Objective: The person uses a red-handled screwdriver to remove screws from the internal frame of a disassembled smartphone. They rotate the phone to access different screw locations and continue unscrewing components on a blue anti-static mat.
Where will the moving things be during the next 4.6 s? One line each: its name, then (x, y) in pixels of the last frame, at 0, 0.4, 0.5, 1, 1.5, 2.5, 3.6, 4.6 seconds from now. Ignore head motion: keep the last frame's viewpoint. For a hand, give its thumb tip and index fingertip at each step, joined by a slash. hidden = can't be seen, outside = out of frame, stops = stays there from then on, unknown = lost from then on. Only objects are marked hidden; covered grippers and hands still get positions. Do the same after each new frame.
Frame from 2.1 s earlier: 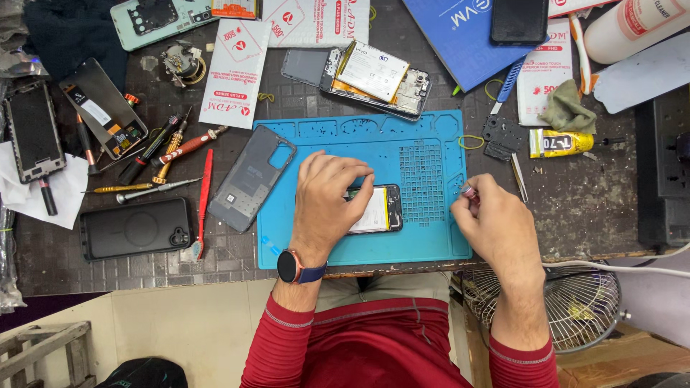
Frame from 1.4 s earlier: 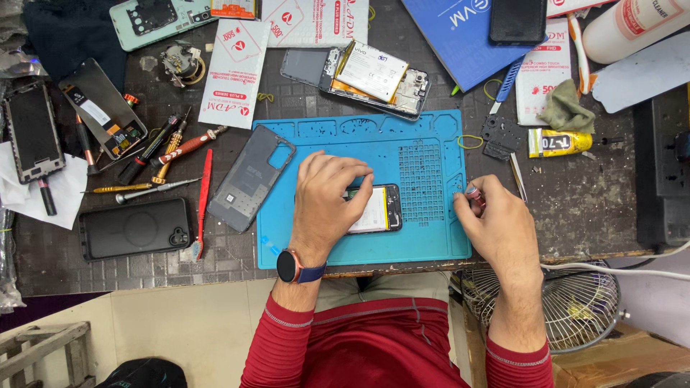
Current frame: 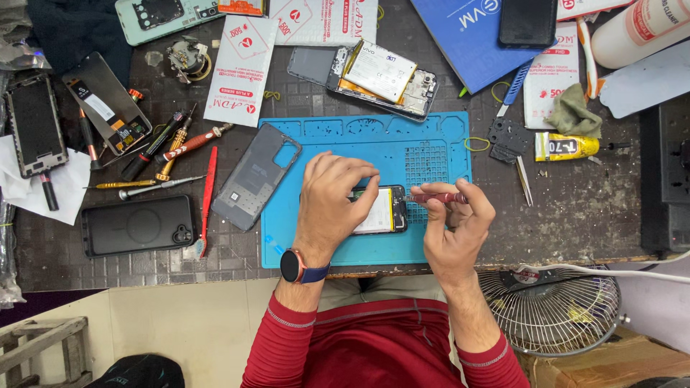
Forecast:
red-handled precision screwdriver: (437, 198) (434, 196) (435, 196) (429, 193) (414, 194) (428, 188) (434, 176) (411, 182)
right hand: (429, 201)/(458, 183) (427, 198)/(452, 180) (429, 198)/(457, 180) (422, 197)/(447, 174) (413, 197)/(427, 182) (421, 194)/(449, 179) (427, 180)/(460, 164) (406, 188)/(424, 174)

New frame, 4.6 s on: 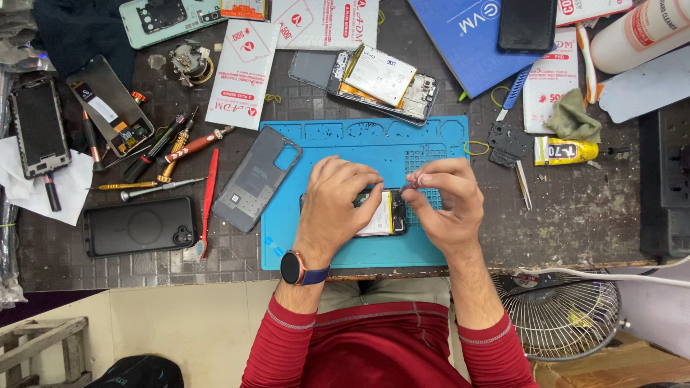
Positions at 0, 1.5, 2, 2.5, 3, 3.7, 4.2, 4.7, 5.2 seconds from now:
red-handled precision screwdriver: (413, 184) (410, 182) (413, 184) (422, 180) (417, 182) (432, 173) (435, 170) stops
right hand: (408, 190)/(426, 176) (405, 188)/(420, 175) (408, 190)/(429, 177) (425, 182)/(438, 169) (417, 185)/(435, 171) (431, 171)/(462, 150) (434, 167)/(463, 149) stops

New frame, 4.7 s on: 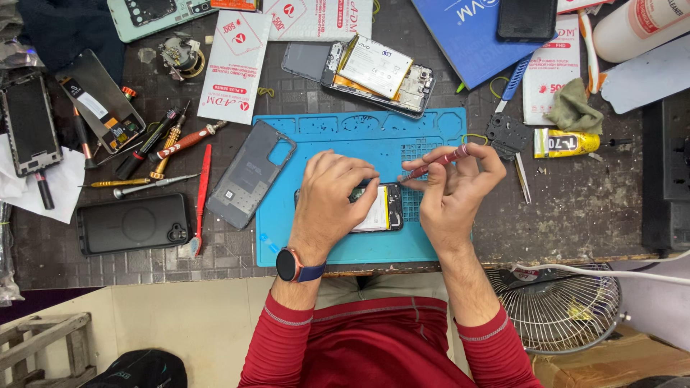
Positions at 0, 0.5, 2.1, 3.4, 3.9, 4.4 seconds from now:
right hand: (432, 161)/(461, 145) (435, 161)/(465, 144) (432, 160)/(463, 145) (419, 170)/(451, 159) (422, 170)/(454, 161) (428, 168)/(459, 158)

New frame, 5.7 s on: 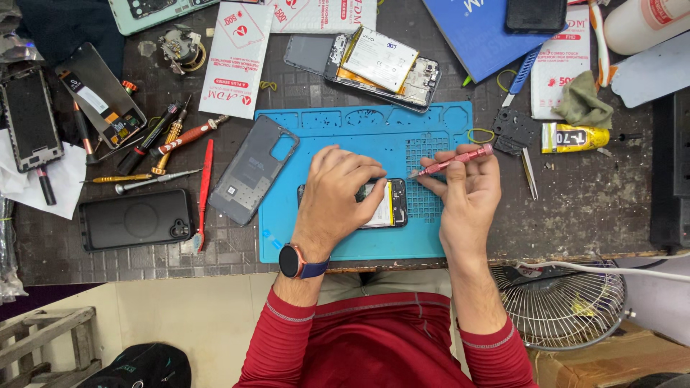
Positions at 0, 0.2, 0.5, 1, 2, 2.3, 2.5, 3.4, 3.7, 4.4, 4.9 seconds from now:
red-handled precision screwdriver: (450, 163) (450, 161) (448, 161) (462, 163) (478, 165) (479, 165) (478, 165) (484, 166) (500, 170) (542, 187) (463, 188)
left hand: (382, 182)/(380, 176) (382, 183)/(379, 176) (387, 186)/(385, 176) (399, 185)/(393, 181) (394, 174)/(390, 183) (391, 171)/(388, 178) (394, 185)/(390, 177) (402, 188)/(398, 183) (404, 185)/(395, 178) (463, 189)/(468, 180) (380, 183)/(382, 171)
right hand: (455, 159)/(460, 149) (451, 159)/(455, 149) (451, 159)/(455, 147) (469, 159)/(471, 149) (489, 162)/(490, 150) (490, 162)/(492, 151) (489, 161)/(490, 150) (499, 162)/(499, 151) (516, 168)/(519, 155) (556, 188)/(569, 176) (467, 185)/(476, 174)

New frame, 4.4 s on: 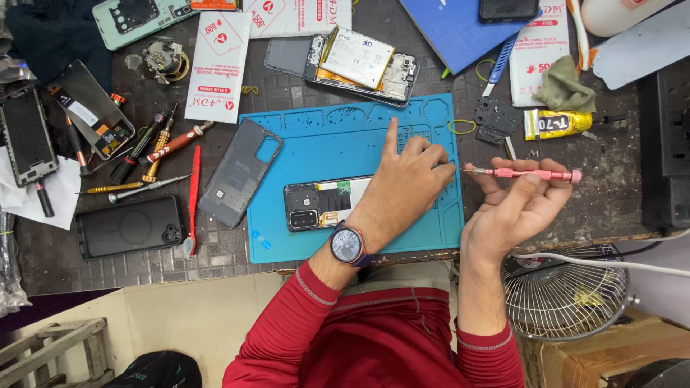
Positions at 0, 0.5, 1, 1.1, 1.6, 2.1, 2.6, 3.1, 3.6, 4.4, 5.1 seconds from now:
red-handled precision screwdriver: (522, 174) (442, 179) (426, 174) (427, 175) (424, 175) (416, 181) (417, 182) (422, 183) (408, 185) (400, 177) (416, 168)
left hand: (443, 180)/(448, 171) (357, 180)/(358, 168) (371, 195)/(371, 182) stops
right hand: (535, 173)/(548, 161) (445, 176)/(454, 164) (426, 173)/(436, 162) (426, 174)/(435, 161) (422, 175)/(432, 163) (413, 180)/(425, 168) (413, 182)/(427, 170) (416, 182)/(430, 170) (400, 187)/(427, 168) (392, 180)/(419, 167) (420, 165)/(444, 149)

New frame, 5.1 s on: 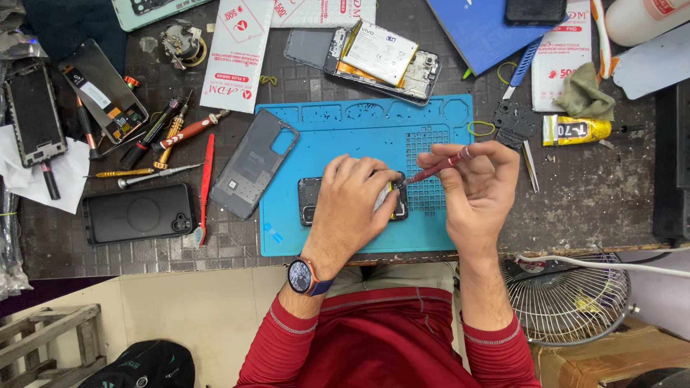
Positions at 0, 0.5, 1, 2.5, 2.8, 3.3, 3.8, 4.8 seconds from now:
red-handled precision screwdriver: (439, 167) (446, 168) (445, 167) (444, 172) (413, 184) (406, 183) (416, 176) (490, 158)
right hand: (444, 165)/(470, 150) (456, 163)/(489, 147) (454, 161)/(484, 146) (445, 175)/(479, 162) (410, 186)/(438, 179) (420, 188)/(415, 172) (415, 187)/(418, 157) (500, 162)/(515, 153)

